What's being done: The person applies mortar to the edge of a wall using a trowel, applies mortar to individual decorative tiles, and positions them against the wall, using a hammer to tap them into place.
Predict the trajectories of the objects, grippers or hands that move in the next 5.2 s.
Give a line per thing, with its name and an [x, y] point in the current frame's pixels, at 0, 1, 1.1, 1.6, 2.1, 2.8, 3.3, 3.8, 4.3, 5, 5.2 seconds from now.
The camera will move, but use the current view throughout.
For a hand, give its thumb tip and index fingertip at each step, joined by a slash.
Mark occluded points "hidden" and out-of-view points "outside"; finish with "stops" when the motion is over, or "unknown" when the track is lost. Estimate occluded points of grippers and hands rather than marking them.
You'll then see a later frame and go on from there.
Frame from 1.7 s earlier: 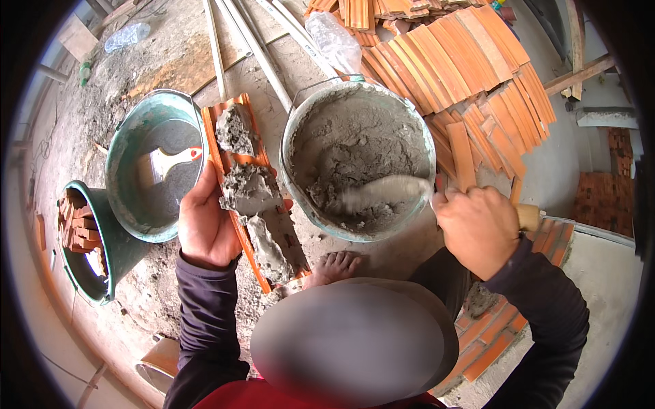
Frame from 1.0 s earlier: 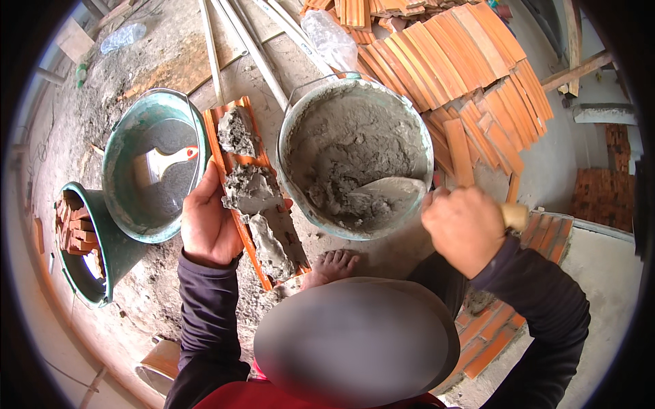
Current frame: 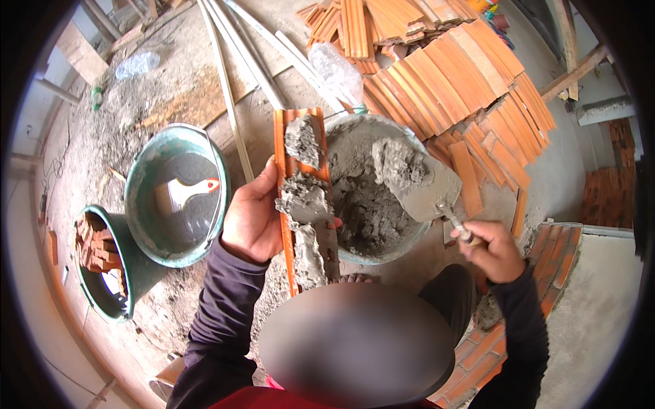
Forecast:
orange terracotta tile: [306, 202] [383, 185] [373, 183] [342, 213] [332, 191] [349, 176] [351, 162] [352, 165] [354, 175] [353, 188] [355, 195]
trowel with wooden handle: [438, 199] [451, 209] [460, 191] [415, 194] [455, 208] [463, 235] [437, 263] [464, 237] [461, 190] [457, 208] [461, 183]
left hand: [268, 161]/[305, 153] [349, 121]/[401, 131] [337, 118]/[388, 128] [323, 156]/[365, 164] [299, 147]/[340, 144] [321, 134]/[356, 131] [309, 120]/[347, 115] [319, 118]/[364, 118] [318, 126]/[359, 123] [330, 148]/[361, 137] [332, 156]/[366, 151]
right hand: [465, 251]/[455, 238] [441, 237]/[449, 229] [453, 237]/[460, 231] [445, 229]/[448, 238] [475, 251]/[479, 251] [511, 258]/[509, 264] [488, 285]/[490, 288] [506, 268]/[517, 263] [510, 224]/[523, 216] [486, 234]/[499, 224] [492, 215]/[505, 207]

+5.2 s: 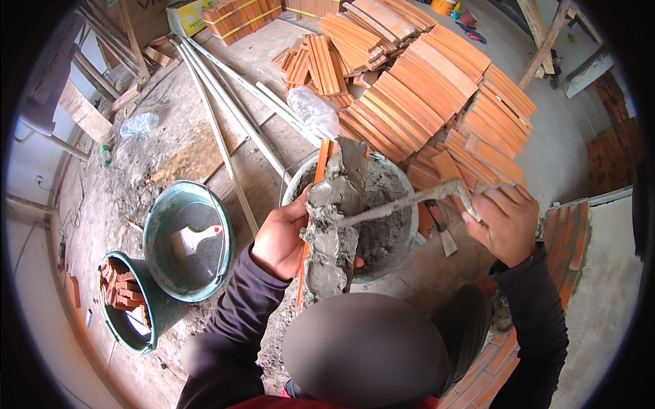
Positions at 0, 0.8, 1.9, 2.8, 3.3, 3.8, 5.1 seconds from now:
orange terracotta tile: [333, 223] [335, 225] [328, 269] [270, 214] [363, 165] [532, 237] outside
trowel with wooden handle: [430, 194] [427, 172] [431, 232] [453, 216] [533, 333] [509, 340] [522, 373]
left hand: [307, 193]/[337, 183] [290, 182]/[338, 187] [286, 195]/[322, 192] [198, 189]/[241, 175] [297, 119]/[346, 111] [538, 163]/[551, 187] [490, 390]/[484, 389]
right hand: [467, 217]/[478, 206] [471, 202]/[481, 202] [470, 215]/[483, 232] [489, 256]/[487, 241] [533, 367]/[533, 361] [496, 349]/[495, 350] outside

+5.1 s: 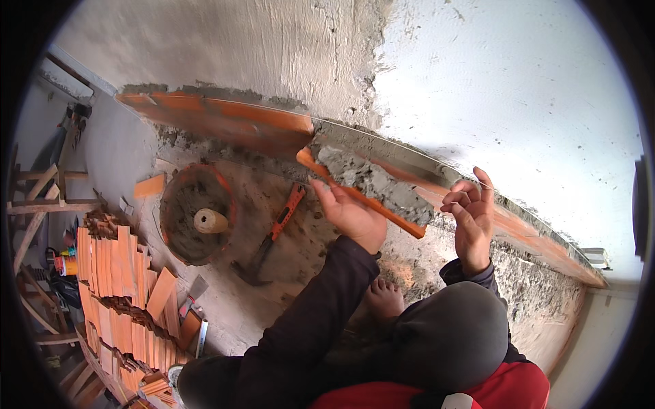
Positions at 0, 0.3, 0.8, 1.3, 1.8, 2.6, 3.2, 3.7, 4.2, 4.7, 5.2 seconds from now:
orange terracotta tile: [366, 187] [369, 175] [373, 168] [376, 145] [382, 139] [390, 142] [381, 141] stops
left hand: [305, 182]/[329, 160] [317, 170]/[333, 151] [325, 164]/[338, 147] [331, 152]/[342, 139] [356, 137]/[344, 142] [386, 139]/[323, 128] [364, 148]/[323, 131] [353, 151]/[325, 132] [197, 271]/[233, 198] [216, 374]/[229, 351] [195, 406]/[205, 379]
right hand: [451, 207]/[471, 168] [435, 223]/[476, 168] [434, 208]/[475, 168] [443, 188]/[479, 158] [454, 171]/[483, 154] [454, 168]/[479, 159] [444, 183]/[449, 178] [428, 191]/[427, 184] [397, 193]/[394, 193] [371, 214]/[365, 204] [405, 243]/[350, 256]

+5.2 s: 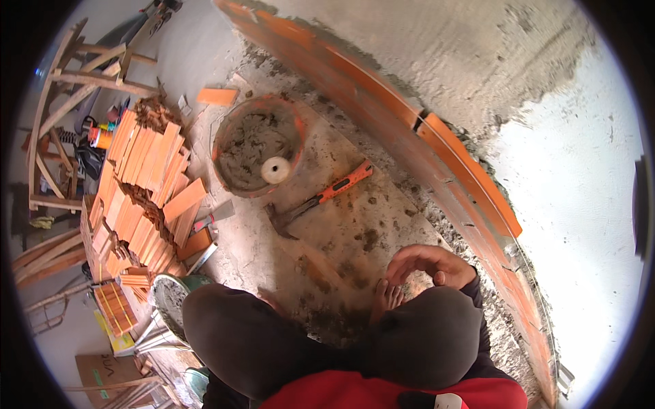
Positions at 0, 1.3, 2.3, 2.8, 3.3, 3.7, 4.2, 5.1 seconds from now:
claw hammer with orange and black handle: [319, 198] [366, 236] [596, 265] [591, 216] [591, 217] [588, 217] [567, 160] [531, 149]
left hand: [172, 321]/[195, 300] [189, 252]/[218, 220] [463, 157]/[434, 174] [469, 142]/[443, 156] [466, 141]/[444, 156] [467, 141]/[445, 156] [510, 202]/[464, 180] [510, 201]/[472, 183]
right hand: [448, 281]/[394, 261] [357, 245]/[367, 241] unknown

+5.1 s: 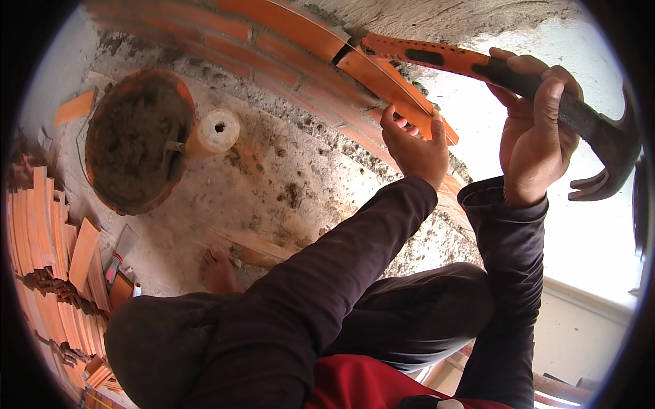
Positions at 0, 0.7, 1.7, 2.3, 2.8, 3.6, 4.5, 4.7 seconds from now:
claw hammer with orange and black handle: [501, 74] [507, 80] [542, 156] [545, 156] [541, 151] [513, 86] [505, 82] [513, 82]
left hand: [439, 115]/[390, 106] [436, 112]/[389, 106] [400, 83]/[343, 65] [406, 81]/[346, 67] [406, 81]/[347, 68] [412, 89]/[353, 74] stops
right hand: [560, 85]/[543, 63] [566, 95]/[547, 68] [577, 162]/[569, 146] [579, 161]/[569, 143] [579, 159]/[570, 139] [562, 107]/[550, 83] [563, 98]/[546, 71] [571, 111]/[554, 76]

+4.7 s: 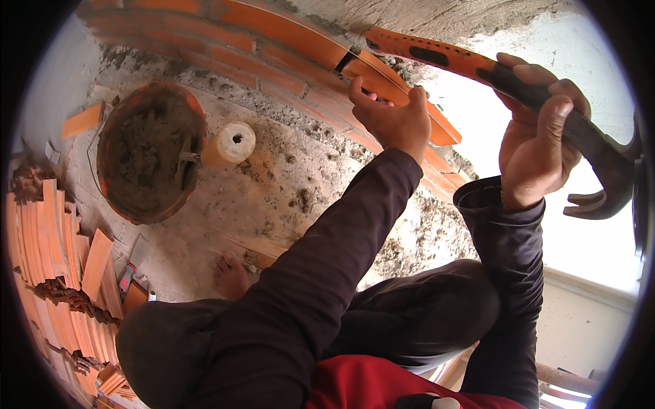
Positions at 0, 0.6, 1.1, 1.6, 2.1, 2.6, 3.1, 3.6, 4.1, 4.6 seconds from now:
claw hammer with orange and black handle: [507, 81] [503, 86] [557, 164] [542, 164] [542, 163] [552, 170] [542, 150] [530, 130] [529, 130] [491, 195]
left hand: [411, 90]/[357, 81] [409, 89]/[351, 82] [402, 90]/[348, 80] [403, 88]/[348, 80] [403, 88]/[349, 80] [392, 85]/[345, 78] [354, 85]/[335, 63] [355, 88]/[334, 64] [358, 89]/[335, 65] [373, 93]/[364, 62]
right hand: [563, 103]/[545, 71] [548, 93]/[533, 72] [599, 192]/[588, 164] [573, 173]/[564, 155] [570, 169]/[563, 156] [583, 188]/[575, 166] [573, 179]/[564, 151] [541, 147]/[530, 120] [552, 153]/[541, 130] [476, 215]/[472, 216]

